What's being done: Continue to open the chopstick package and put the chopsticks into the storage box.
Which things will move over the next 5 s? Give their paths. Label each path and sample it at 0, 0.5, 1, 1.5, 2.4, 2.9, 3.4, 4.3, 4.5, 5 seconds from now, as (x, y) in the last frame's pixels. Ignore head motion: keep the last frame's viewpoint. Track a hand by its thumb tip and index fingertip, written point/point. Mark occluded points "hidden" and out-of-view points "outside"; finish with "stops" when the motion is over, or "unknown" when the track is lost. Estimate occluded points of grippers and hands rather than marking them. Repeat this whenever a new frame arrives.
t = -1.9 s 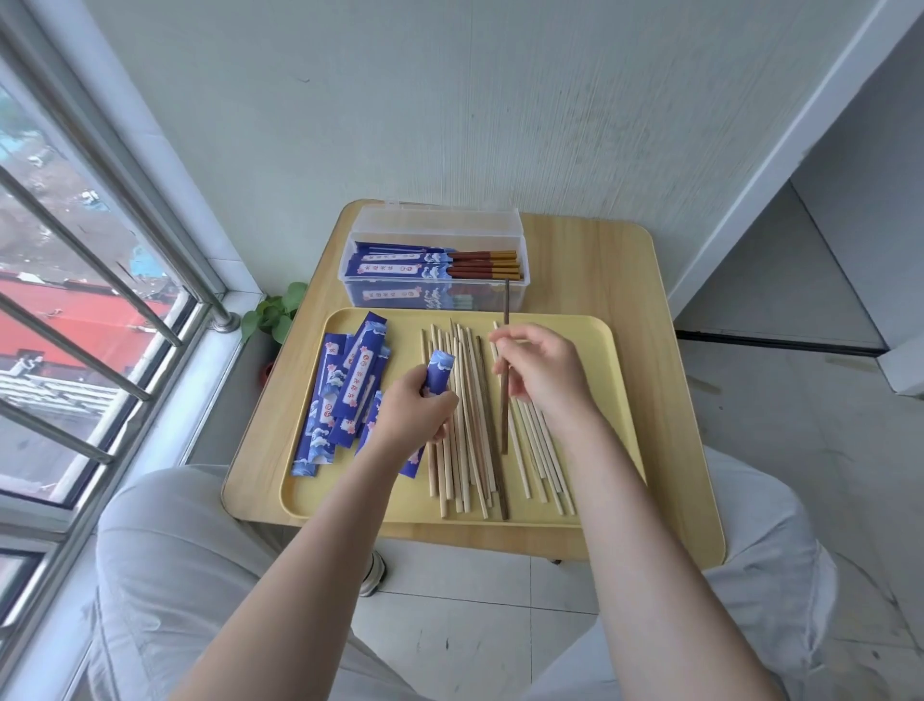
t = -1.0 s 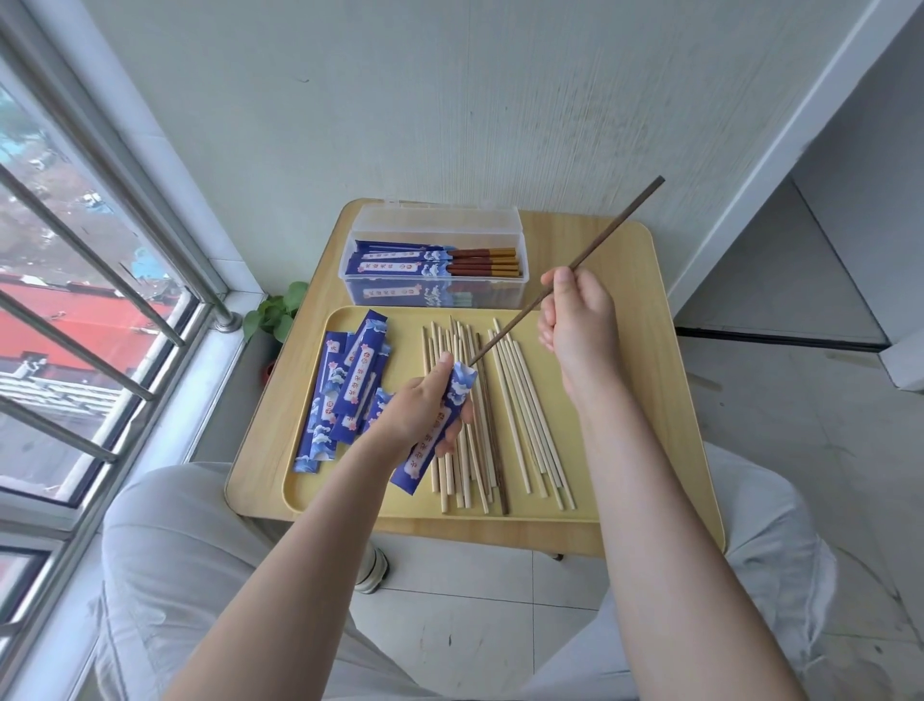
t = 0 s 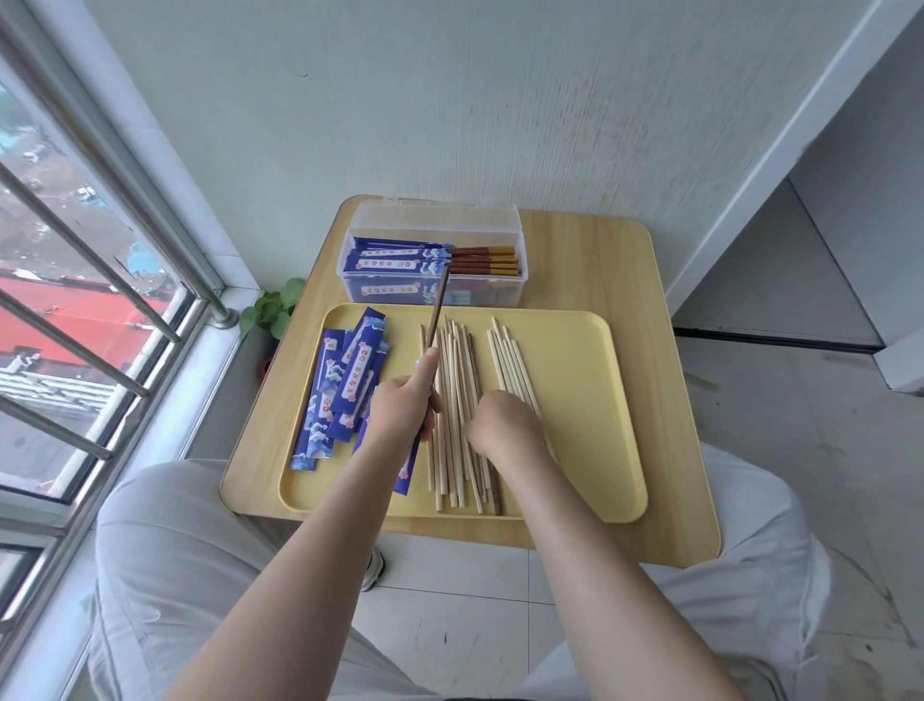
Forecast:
blue paper chopstick sleeve: (416, 429) (413, 444) (412, 448) (428, 448) (425, 435) (413, 384) (411, 258) (401, 246) stops
dark brown chopstick: (430, 347) (424, 375) (430, 376) (461, 381) (456, 374) (464, 354) (468, 251) (453, 244) stops
dark brown chopstick: (484, 422) (488, 413) (542, 283) (523, 307) (460, 375) (467, 355) (468, 255) (452, 246) stops
left hand: (437, 348)/(438, 406) (425, 375)/(443, 377) (428, 367)/(440, 390) (459, 371)/(467, 390) (489, 378)/(473, 378) (467, 356)/(437, 371) (468, 268)/(441, 235) (443, 281)/(424, 239) (444, 285)/(423, 242) (441, 286)/(413, 234)
right hand: (488, 420)/(484, 424) (486, 413)/(479, 378) (534, 276)/(511, 296) (514, 305)/(507, 328) (501, 313)/(501, 296) (521, 318)/(528, 304) (545, 258)/(545, 249) (523, 244)/(522, 248) (527, 245)/(529, 246) (518, 239)/(523, 244)

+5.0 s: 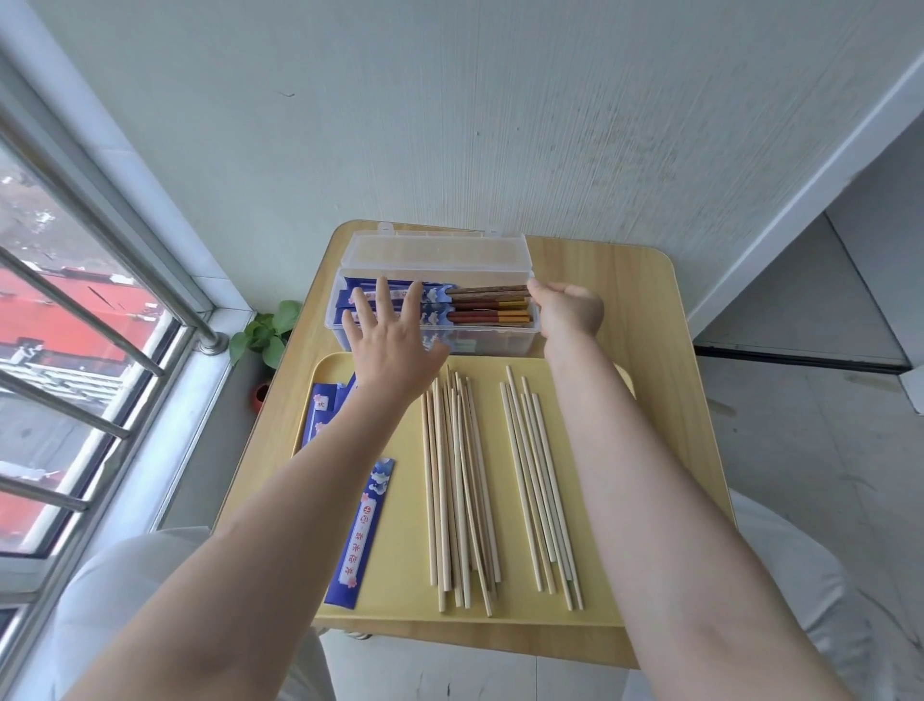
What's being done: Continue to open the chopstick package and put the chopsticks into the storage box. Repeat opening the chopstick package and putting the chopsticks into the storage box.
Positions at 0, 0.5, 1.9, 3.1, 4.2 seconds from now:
blue paper chopstick sleeve: (360, 532) (360, 532) (360, 532) (416, 492) (424, 514)
left hand: (444, 337)/(413, 278) (444, 345)/(414, 279) (378, 467)/(371, 435) (415, 430)/(421, 440) (432, 451)/(426, 464)
right hand: (531, 284)/(537, 290) (540, 293)/(530, 297) (426, 470)/(461, 453) (466, 452)/(467, 471) (490, 469)/(478, 455)

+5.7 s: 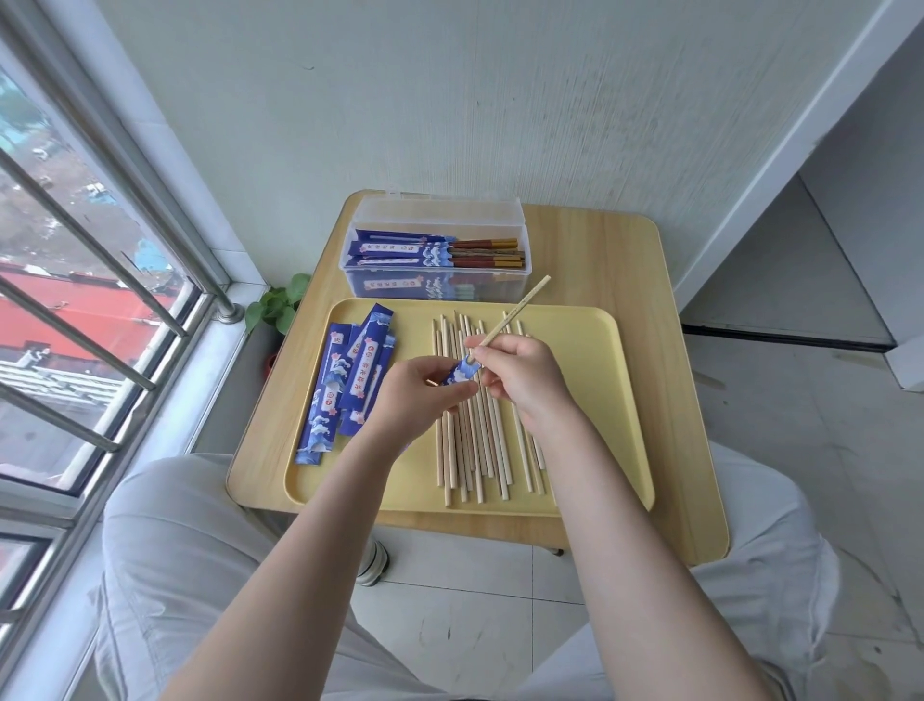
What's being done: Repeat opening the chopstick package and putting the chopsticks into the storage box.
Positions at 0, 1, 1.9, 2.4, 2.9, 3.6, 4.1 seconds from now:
blue paper chopstick sleeve: (430, 397) (423, 435) (415, 447) (417, 445) (417, 447) (417, 446) (413, 415)
pale bamboo chopstick: (485, 341) (460, 374) (423, 389) (422, 385) (423, 388) (422, 387) (424, 349)
thick pale wooden chopstick: hidden hidden hidden hidden (479, 376) (470, 386) (510, 329)
left hand: (477, 384)/(470, 374) (460, 378)/(459, 398) (429, 392)/(432, 401) (427, 388)/(429, 397) (428, 390)/(430, 398) (429, 389)/(431, 398) (427, 352)/(436, 367)
right hand: (479, 352)/(466, 346) (475, 348)/(471, 358) (470, 408)/(470, 423) (492, 395)/(496, 397) (471, 420)/(472, 419) (476, 386)/(457, 370) (506, 322)/(490, 328)

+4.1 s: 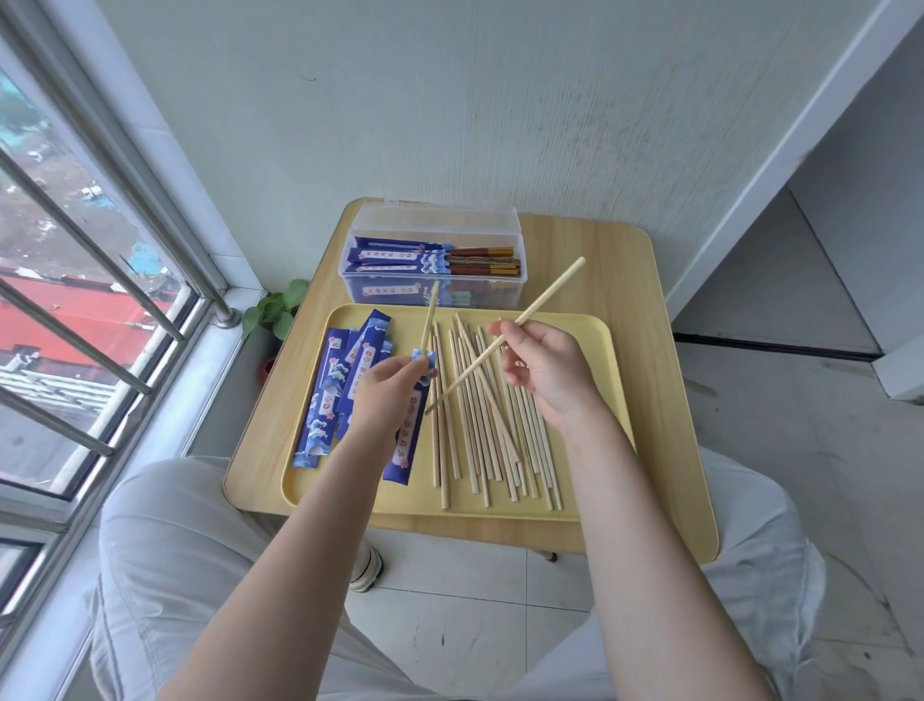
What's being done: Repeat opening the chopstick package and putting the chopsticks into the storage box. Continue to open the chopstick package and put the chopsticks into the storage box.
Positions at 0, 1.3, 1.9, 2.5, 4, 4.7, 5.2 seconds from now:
blue paper chopstick sleeve: (410, 419) (407, 447) (406, 446) (406, 448) (414, 416) (416, 359) (415, 249)
pale bamboo chopstick: (422, 354) (417, 387) (416, 384) (417, 386) (443, 364) (447, 326) (464, 245)
thick pale wooden chopstick: (505, 335) (495, 399) stops
pale bamboo chopstick: hidden hidden (467, 406) (460, 402) (493, 328) (453, 328) (464, 251)
left hand: (425, 357)/(433, 372) (420, 391)/(425, 400) (420, 389)/(424, 398) (423, 388)/(427, 400) (433, 375)/(444, 390) (439, 331)/(447, 343) (424, 248)/(413, 224)
right hand: (502, 329)/(486, 334) (478, 413)/(476, 414) (486, 418)/(475, 424) (455, 410)/(469, 418) (485, 313)/(481, 328) (498, 275)/(477, 289) (524, 244)/(529, 244)

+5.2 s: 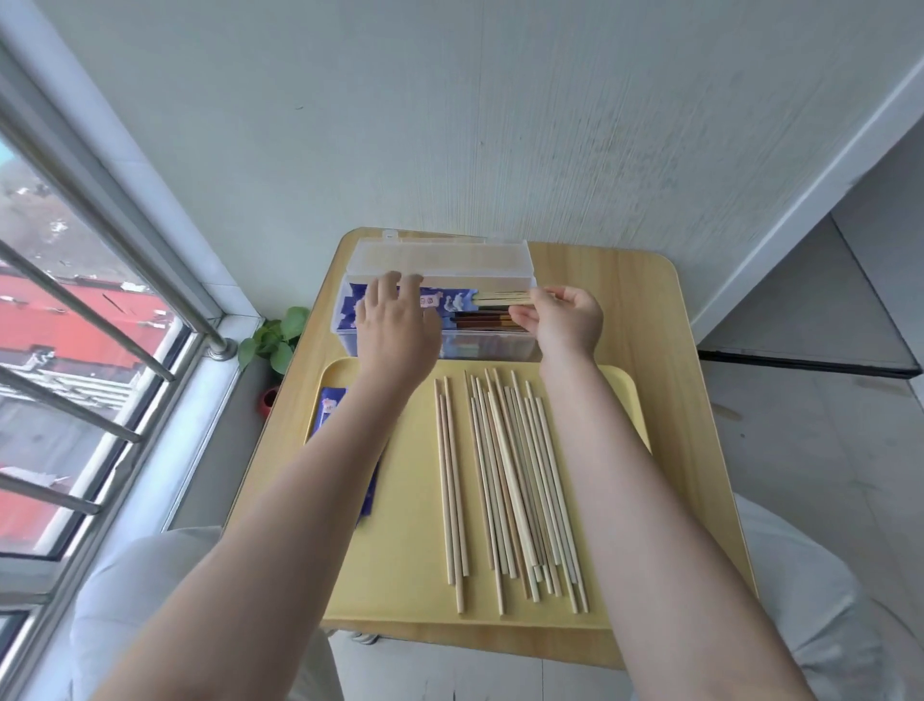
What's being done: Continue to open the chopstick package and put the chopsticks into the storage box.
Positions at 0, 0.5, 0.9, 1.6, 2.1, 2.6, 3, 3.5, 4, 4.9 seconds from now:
blue paper chopstick sleeve: (416, 302) (403, 310) (405, 309) (397, 318) stops
pale bamboo chopstick: (471, 298) (457, 308) (460, 307) (457, 317) stops
pale bamboo chopstick: (471, 304) (457, 313) (460, 312) (457, 322) stops
blue paper chopstick sleeve: hidden hidden hidden hidden (345, 435) (419, 498) (419, 505) (415, 506) (412, 505) (419, 485)
blue paper chopstick sleeve: hidden hidden hidden (361, 463) (385, 485) stops
left hand: (426, 304)/(414, 274) (436, 327)/(409, 290) (456, 334)/(410, 291) (372, 400)/(356, 398) (367, 415)/(364, 417) (459, 456)/(436, 477) (457, 487)/(433, 492) (453, 488)/(429, 488) (447, 492)/(427, 492) (462, 457)/(462, 465)
right hand: (539, 296)/(545, 294) (514, 300)/(514, 309) (470, 322)/(481, 306) (424, 398)/(426, 400) (446, 430)/(439, 437) (469, 444)/(467, 451) (505, 480)/(502, 476) (497, 480)/(495, 480) (485, 498)/(496, 507) (463, 482)/(466, 466)

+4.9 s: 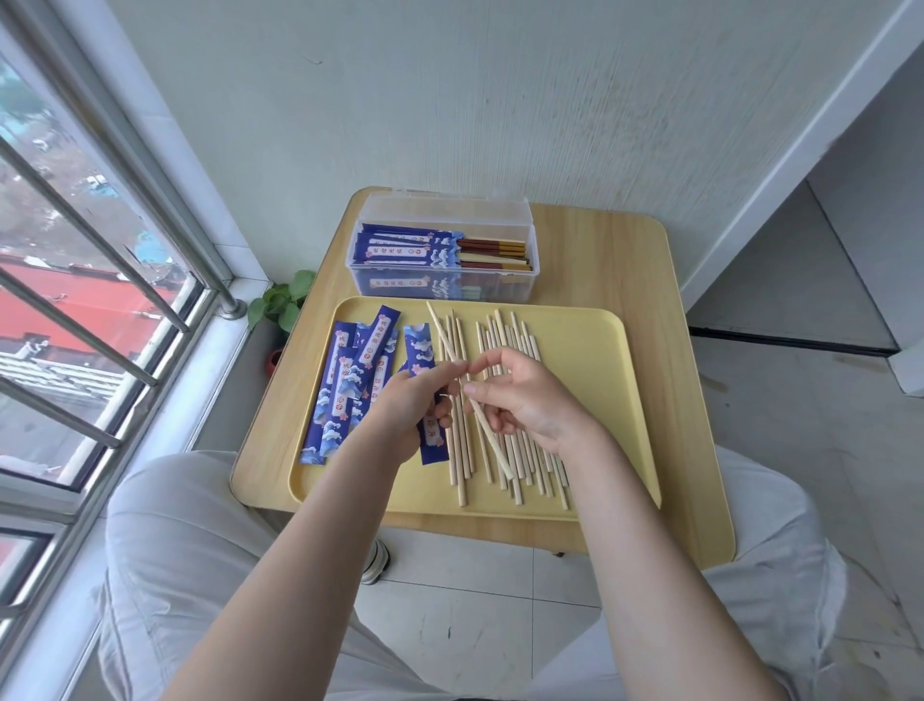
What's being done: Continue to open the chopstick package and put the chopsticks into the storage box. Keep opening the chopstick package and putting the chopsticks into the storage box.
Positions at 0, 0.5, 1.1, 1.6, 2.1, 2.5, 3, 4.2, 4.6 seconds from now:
blue paper chopstick sleeve: (426, 395) (424, 391) (428, 395) (429, 409) (427, 440) (443, 439) (432, 448) (425, 424) (437, 414)
pale bamboo chopstick: (471, 392) (520, 313) (567, 328) (592, 329) (576, 325) (501, 364) (466, 383) (418, 357) (410, 360)
pale bamboo chopstick: hidden (478, 416) (478, 416) (478, 416) (478, 416) (478, 416) (478, 416) (455, 385) (454, 355)
left hand: (465, 369)/(464, 380) (421, 329)/(457, 368) (468, 391)/(459, 377) (453, 379)/(464, 396) (456, 394)/(460, 423) (490, 401)/(470, 422) (474, 401)/(460, 420) (452, 368)/(450, 379) (450, 353)/(453, 356)
right hand: (466, 388)/(468, 377) (509, 321)/(499, 315) (580, 316)/(564, 328) (622, 315)/(602, 324) (602, 305)/(585, 320) (504, 347)/(493, 355) (490, 354)/(479, 378) (475, 392)/(463, 378) (462, 373)/(465, 350)

